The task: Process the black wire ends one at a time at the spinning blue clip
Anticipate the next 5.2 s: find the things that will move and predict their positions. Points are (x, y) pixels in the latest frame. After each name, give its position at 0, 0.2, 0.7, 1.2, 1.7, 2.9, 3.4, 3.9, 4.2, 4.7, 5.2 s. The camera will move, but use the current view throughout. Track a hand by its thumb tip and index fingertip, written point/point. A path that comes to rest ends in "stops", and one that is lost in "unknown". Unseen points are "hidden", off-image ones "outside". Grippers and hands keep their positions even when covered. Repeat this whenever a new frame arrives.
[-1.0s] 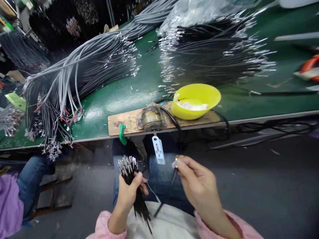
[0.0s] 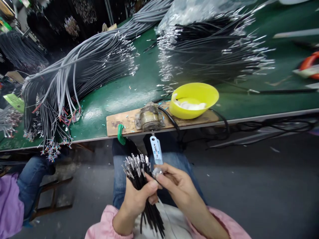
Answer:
bundle of short black wires: (143, 186) (143, 185) (142, 183) (140, 184) (138, 185) (136, 185) (141, 187) (139, 185) (130, 177) (136, 176) (134, 179)
left hand: (157, 181)/(153, 186) (159, 180)/(152, 186) (156, 176)/(151, 186) (155, 171)/(151, 183) (155, 179)/(152, 184) (150, 175)/(145, 176) (156, 190)/(152, 188) (154, 184)/(151, 184) (151, 175)/(144, 174) (156, 171)/(152, 173) (148, 170)/(145, 168)
right hand: (154, 173)/(154, 178) (155, 172)/(159, 179) (155, 169)/(163, 184) (156, 176)/(158, 186) (152, 172)/(152, 180) (150, 171)/(150, 174) (162, 181)/(165, 188) (160, 168)/(161, 175) (151, 139)/(158, 154) (152, 137)/(157, 150) (159, 156)/(166, 172)

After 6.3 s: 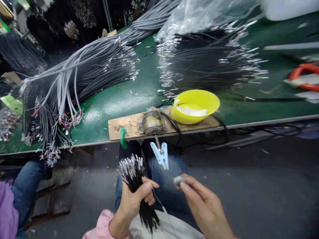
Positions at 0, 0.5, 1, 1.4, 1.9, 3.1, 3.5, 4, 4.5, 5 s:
bundle of short black wires: (137, 188) (147, 191) (141, 192) (141, 192) (144, 189) (142, 185) (146, 187) (147, 189) (142, 186) (138, 184)
left hand: (150, 181)/(156, 186) (170, 190)/(160, 196) (163, 185)/(154, 190) (157, 184)/(151, 188) (160, 192)/(152, 188) (156, 179)/(153, 185) (159, 179)/(153, 188) (158, 182)/(156, 188) (153, 177)/(151, 183) (152, 174)/(149, 183)
right hand: (172, 180)/(169, 184) (167, 181)/(165, 192) (176, 172)/(169, 178) (173, 170)/(172, 167) (152, 172)/(166, 192) (159, 170)/(156, 176) (165, 172)/(165, 180) (163, 168)/(160, 173) (161, 175)/(163, 184) (157, 172)/(157, 177)

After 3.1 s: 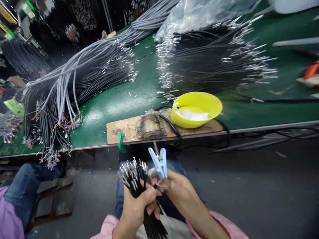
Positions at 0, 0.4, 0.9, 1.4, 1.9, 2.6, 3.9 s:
bundle of short black wires: (140, 193) (144, 194) (145, 196) (140, 193) (136, 191) (128, 183) (138, 191)
right hand: (157, 177)/(155, 184) (164, 180)/(164, 188) (162, 175)/(160, 180) (160, 182)/(162, 193) (156, 179)/(156, 184) (165, 147)/(148, 159) (152, 187)/(152, 193)

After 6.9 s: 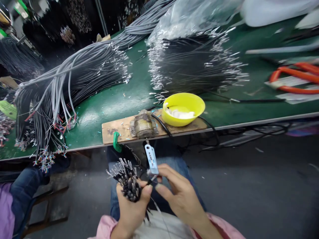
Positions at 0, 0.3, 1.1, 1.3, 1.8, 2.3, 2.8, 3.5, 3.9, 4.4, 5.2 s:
bundle of short black wires: (132, 189) (133, 188) (128, 185) (128, 184) (130, 189) (139, 214) (135, 195) (139, 191) (133, 189) (126, 185) (129, 181)
left hand: (148, 186)/(143, 186) (149, 188)/(151, 192) (153, 183)/(152, 184) (153, 182)/(153, 184) (148, 189)/(146, 190) (152, 215)/(157, 231) (153, 191)/(148, 188) (151, 188)/(145, 190) (144, 180)/(142, 184) (150, 192)/(147, 190) (152, 182)/(150, 181)
right hand: (153, 178)/(152, 181) (160, 185)/(150, 186) (145, 145)/(152, 158) (144, 145)/(156, 158) (157, 167)/(163, 182) (146, 187)/(150, 196) (154, 176)/(163, 195) (152, 173)/(157, 183) (152, 177)/(150, 176) (150, 160)/(153, 169) (157, 145)/(145, 156)

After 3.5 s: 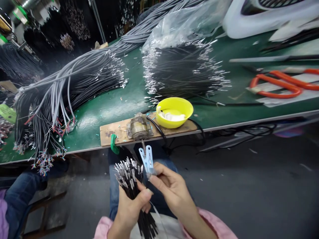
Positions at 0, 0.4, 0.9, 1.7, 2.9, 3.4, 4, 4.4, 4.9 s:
bundle of short black wires: (136, 192) (131, 190) (124, 186) (126, 182) (135, 191) (131, 192) (132, 192) (130, 189) (129, 186)
left hand: (147, 188)/(142, 191) (140, 180)/(139, 185) (146, 191)/(144, 190) (148, 182)/(146, 182) (149, 187)/(137, 184) (145, 183)/(137, 189) (147, 187)/(141, 195) (144, 179)/(141, 188) (146, 184)/(139, 182)
right hand: (148, 173)/(152, 183) (148, 177)/(146, 176) (146, 161)/(149, 170) (152, 147)/(141, 157) (144, 173)/(147, 182) (145, 176)/(145, 185) (141, 177)/(143, 181) (151, 176)/(151, 183) (148, 173)/(151, 180)

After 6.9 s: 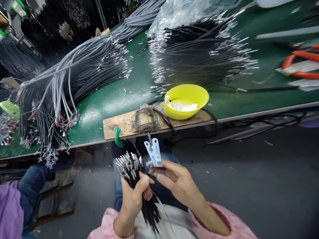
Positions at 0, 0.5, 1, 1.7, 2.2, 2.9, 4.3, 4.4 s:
bundle of short black wires: (136, 185) (132, 178) (125, 171) (129, 171) (135, 186) (133, 187) stops
left hand: (148, 175)/(146, 181) (154, 182)/(152, 187) (149, 175)/(149, 177) (151, 177)/(151, 178) (146, 185)/(147, 190) (143, 182)/(143, 186) (144, 176)/(143, 182) (144, 176)/(143, 183)
right hand: (150, 170)/(149, 173) (158, 177)/(157, 180) (153, 138)/(140, 151) (160, 143)/(151, 156) (152, 184)/(149, 184) (151, 175)/(148, 178) (152, 178)/(149, 173) (150, 176)/(150, 181)

